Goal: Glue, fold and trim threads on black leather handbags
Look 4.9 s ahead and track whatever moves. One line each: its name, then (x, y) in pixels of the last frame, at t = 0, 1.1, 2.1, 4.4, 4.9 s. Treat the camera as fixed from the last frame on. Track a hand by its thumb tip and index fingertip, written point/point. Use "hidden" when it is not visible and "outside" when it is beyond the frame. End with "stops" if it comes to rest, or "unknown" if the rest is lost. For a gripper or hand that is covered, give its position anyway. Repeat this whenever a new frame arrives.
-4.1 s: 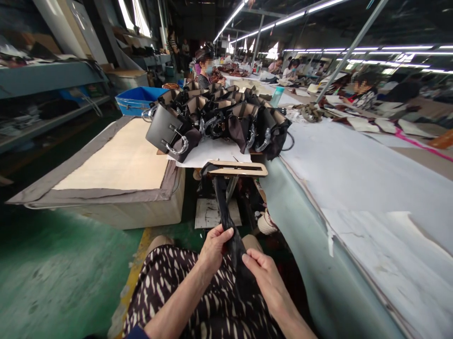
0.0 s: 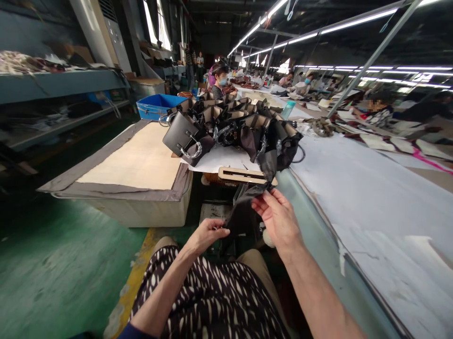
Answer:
black fabric piece: (242, 215) (218, 227) (213, 237) (239, 224) (243, 225)
left hand: (230, 230)/(229, 235) (208, 201)/(212, 205) (218, 231)/(218, 227) (248, 219)/(245, 213) (247, 220)/(244, 212)
right hand: (262, 192)/(262, 190) (220, 235)/(218, 241) (323, 314)/(328, 308) unknown

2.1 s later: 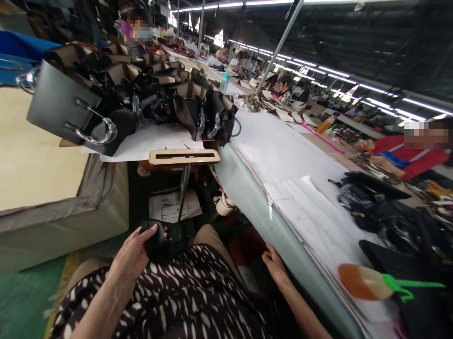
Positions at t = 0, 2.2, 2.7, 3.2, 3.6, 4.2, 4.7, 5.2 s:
black fabric piece: (154, 239) (176, 219) (181, 218) (183, 243) (157, 250) (161, 241) (162, 241) (167, 249)
small purple-handled scissors: hidden hidden hidden (229, 270) (207, 259) (190, 249) (193, 252) (194, 249)
left hand: (161, 229)/(160, 225) (186, 210)/(183, 203) (185, 211)/(183, 201) (186, 244)/(189, 222) (167, 248)/(170, 230) (165, 243)/(171, 225) (165, 246)/(173, 227) (176, 255)/(184, 233)

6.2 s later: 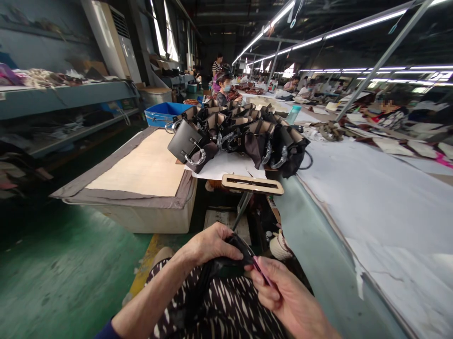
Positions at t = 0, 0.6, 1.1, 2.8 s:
black fabric piece: (231, 259) (230, 261) (233, 263) (242, 239)
small purple-handled scissors: (259, 268) (266, 274) (266, 279) (266, 229)
left hand: (243, 259)/(248, 258) (241, 265)/(243, 262) (240, 270)/(245, 260) (234, 241)/(234, 226)
right hand: (259, 259)/(251, 270) (269, 268)/(258, 278) (270, 272)/(260, 283) (253, 235)/(260, 248)

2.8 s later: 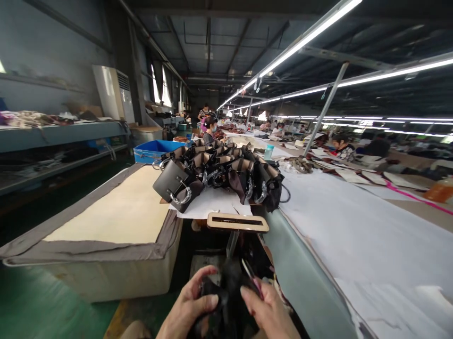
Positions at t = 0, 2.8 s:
black fabric piece: (226, 294) (195, 253)
small purple-handled scissors: (251, 277) (248, 202)
left hand: (217, 298)/(219, 277) (199, 254)/(202, 255)
right hand: (238, 287)/(247, 303) (239, 205)/(243, 213)

